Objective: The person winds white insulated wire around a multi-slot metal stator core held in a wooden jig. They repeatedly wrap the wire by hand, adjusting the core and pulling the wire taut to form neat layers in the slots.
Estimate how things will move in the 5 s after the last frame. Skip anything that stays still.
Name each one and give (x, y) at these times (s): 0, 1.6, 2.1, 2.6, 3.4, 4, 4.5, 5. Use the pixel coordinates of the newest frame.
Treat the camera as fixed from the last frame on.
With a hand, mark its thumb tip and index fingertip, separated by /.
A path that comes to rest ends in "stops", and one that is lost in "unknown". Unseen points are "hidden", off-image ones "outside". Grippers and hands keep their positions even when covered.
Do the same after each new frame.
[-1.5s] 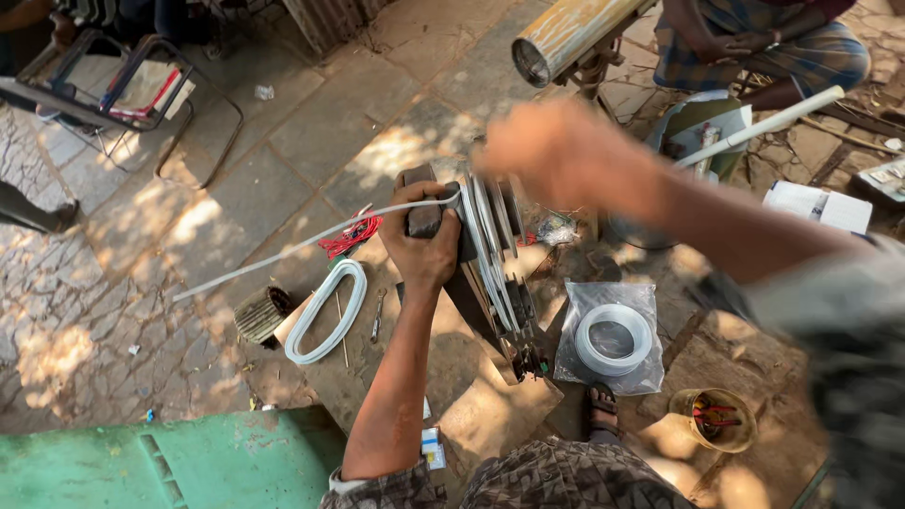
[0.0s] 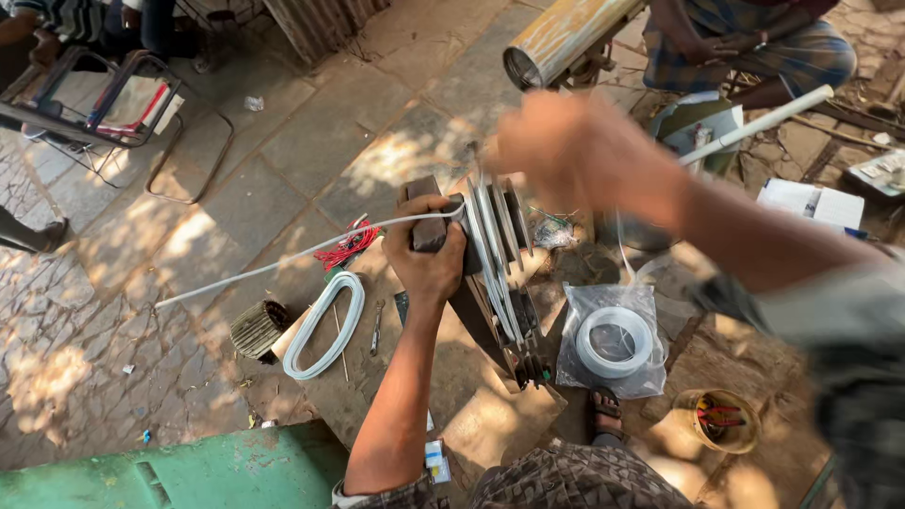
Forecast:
white insulated wire: (486, 247) (489, 278) (471, 258) (485, 282) (491, 297) (501, 287) (467, 251) (487, 291)
small dark cloth pad: hidden hidden (554, 412) hidden hidden (490, 159) (530, 382) (540, 398)
left hand: (452, 228)/(444, 208) (454, 253)/(445, 231) (428, 227)/(422, 208) (439, 267)/(429, 246) (449, 273)/(443, 252) (464, 267)/(458, 247) (429, 229)/(418, 207) (444, 270)/(439, 250)
right hand: (547, 201)/(519, 196) (498, 216)/(491, 205) (563, 391)/(560, 381) (518, 335)/(514, 319) (520, 338)/(521, 320) (512, 175)/(494, 163) (547, 381)/(535, 368) (519, 322)/(517, 319)

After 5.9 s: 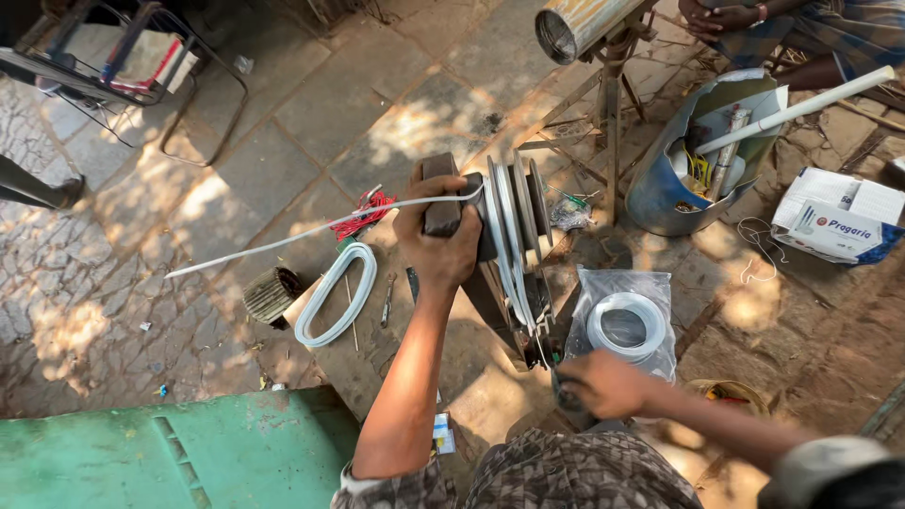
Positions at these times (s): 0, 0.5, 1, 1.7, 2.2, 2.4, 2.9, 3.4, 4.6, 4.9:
white insulated wire: (505, 238) (512, 269) (517, 238) (509, 226) (500, 238) (506, 224) (492, 244) (517, 267) (508, 224) (510, 256)
small dark cloth pad: (568, 396) (545, 258) (515, 83) (538, 267) (550, 365) (550, 367) (548, 370) hidden hidden hidden
left hand: (468, 205)/(460, 184) (480, 246)/(477, 223) (482, 216)/(477, 193) (476, 199)/(469, 177) (469, 202)/(462, 179) (473, 192)/(467, 169) (460, 210)/(452, 190) (488, 244)/(482, 220) (474, 192)/(466, 168) (485, 231)/(480, 209)
right hand: (571, 378)/(576, 376) (526, 278)/(528, 265) (549, 126)/(535, 114) (578, 176)/(551, 170) (556, 373)/(560, 363) (571, 228)/(568, 219) (557, 365)/(551, 353) (543, 212)/(537, 200) (572, 294)/(568, 284) (522, 213)/(518, 197)

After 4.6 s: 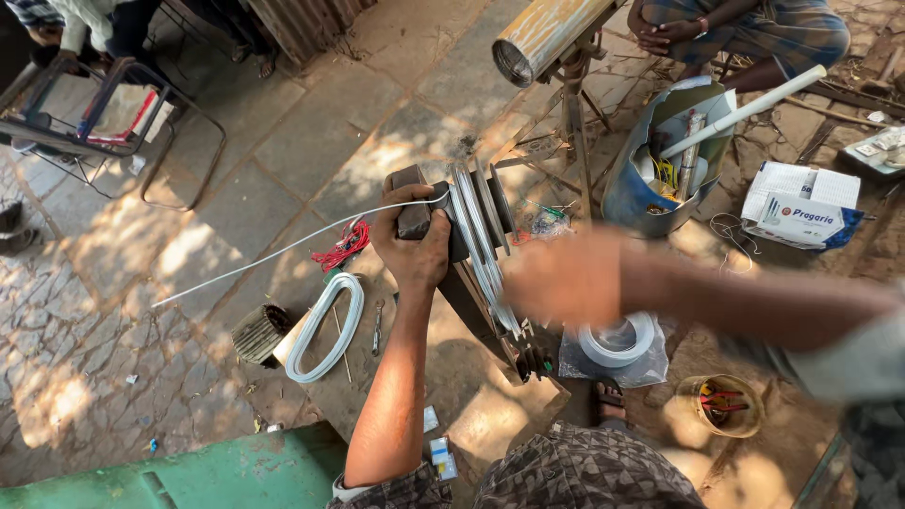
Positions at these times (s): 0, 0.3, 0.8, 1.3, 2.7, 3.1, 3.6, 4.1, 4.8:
white insulated wire: (477, 243) (486, 274) (470, 237) (478, 268) (462, 307) (443, 319) (464, 266) (472, 289) (458, 282)
small dark cloth pad: hidden hidden hidden (536, 355) hidden hidden hidden hidden (460, 181)
left hand: (439, 216)/(429, 195) (451, 251)/(445, 231) (430, 208)/(420, 187) (433, 250)/(424, 229) (425, 295)/(416, 277) (422, 310)/(403, 294) (417, 232)/(406, 213) (428, 282)/(415, 264) (416, 276)/(405, 256)
right hand: (545, 304)/(541, 295) (497, 233)/(492, 218) (544, 305)/(534, 290) (524, 355)/(526, 357) (543, 372)/(544, 364) (533, 349)/(535, 347) (565, 340)/(541, 336) (526, 358)/(541, 342) (479, 187)/(459, 178)

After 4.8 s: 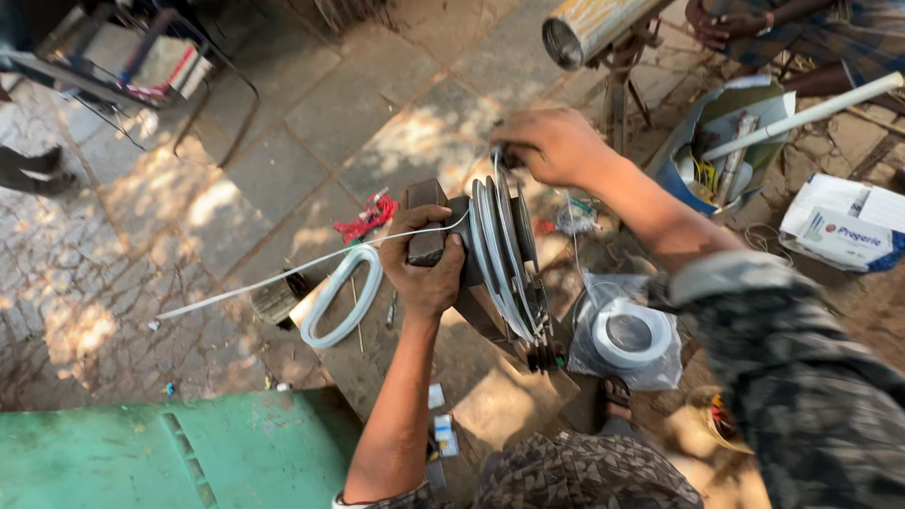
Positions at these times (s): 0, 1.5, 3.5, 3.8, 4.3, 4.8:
white insulated wire: (493, 254) (535, 252) (500, 252) (522, 262) (511, 253) (510, 269)
small dark cloth pad: (505, 153) hidden (558, 398) (538, 96) (553, 370) hidden
left hand: (456, 241)/(447, 220) (495, 211)/(493, 191) (472, 218)/(463, 199) (486, 236)/(482, 213) (475, 220)/(469, 200) (479, 249)/(473, 228)
right hand: (523, 161)/(505, 149) (605, 189)/(576, 168) (561, 400)/(566, 394) (563, 130)/(547, 121) (587, 373)/(566, 354) (551, 346)/(557, 336)

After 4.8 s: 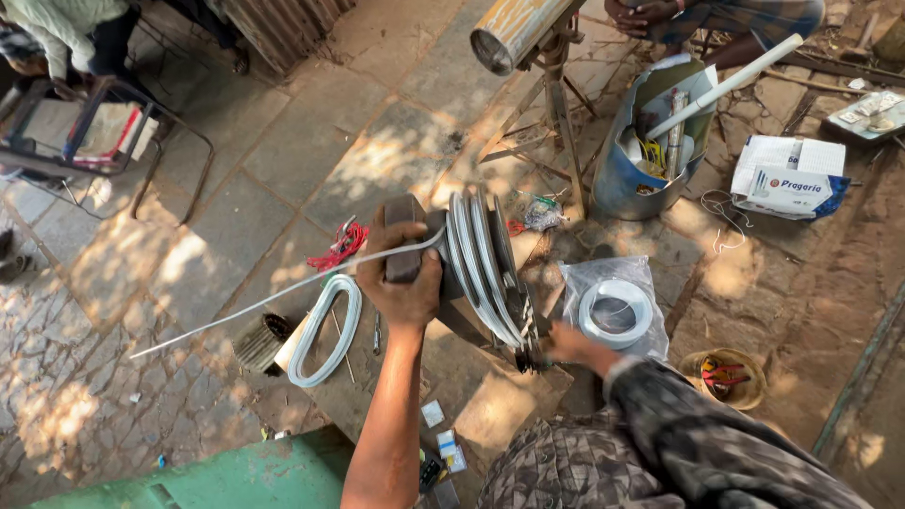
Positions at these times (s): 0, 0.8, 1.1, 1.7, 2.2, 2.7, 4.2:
white insulated wire: (474, 266) (465, 264) (462, 242) (437, 255) (457, 273) (460, 229) (469, 277)
small dark cloth pad: hidden hidden (534, 350) hidden hidden (582, 400) (551, 324)
left hand: (429, 247)/(420, 227) (423, 242)/(412, 223) (412, 216)/(403, 197) (386, 231)/(375, 216) (401, 248)/(391, 230) (402, 204)/(389, 189) (420, 252)/(411, 234)
right hand: (532, 337)/(536, 326) (530, 299)/(526, 296) (550, 339)/(541, 325) (450, 181)/(420, 188) (530, 334)/(522, 327) (584, 397)/(578, 392) (548, 330)/(554, 321)

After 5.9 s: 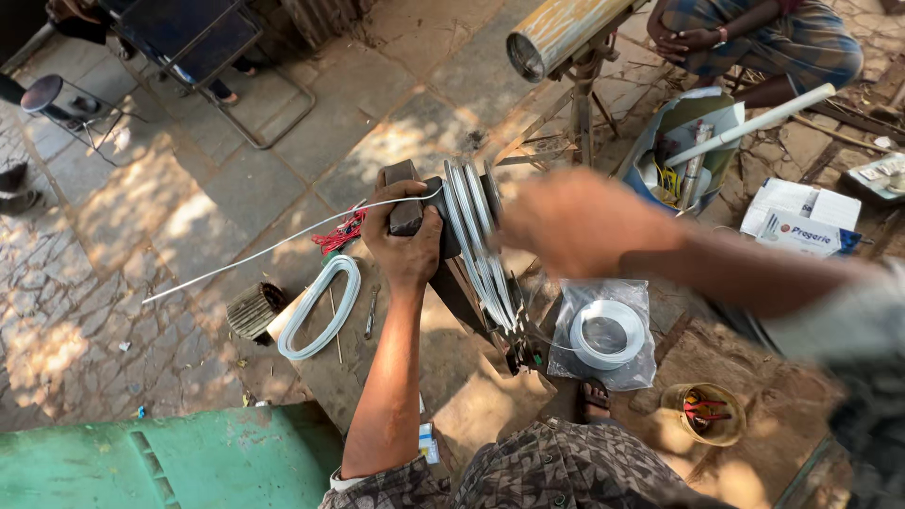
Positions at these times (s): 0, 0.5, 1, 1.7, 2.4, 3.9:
white insulated wire: (474, 243) (476, 275) (472, 244) (470, 265) (485, 246) (480, 227)
small dark cloth pad: hidden hidden hidden hidden (477, 113) (559, 368)
left hand: (428, 212)/(421, 194) (433, 260)/(424, 237) (426, 208)/(420, 192) (423, 237)/(414, 215) (440, 221)/(435, 203) (435, 193)/(429, 175)
right hand: (519, 251)/(513, 244) (524, 329)/(533, 313) (537, 307)/(517, 276) (521, 298)/(522, 289) (516, 110)/(480, 96) (580, 382)/(562, 351)

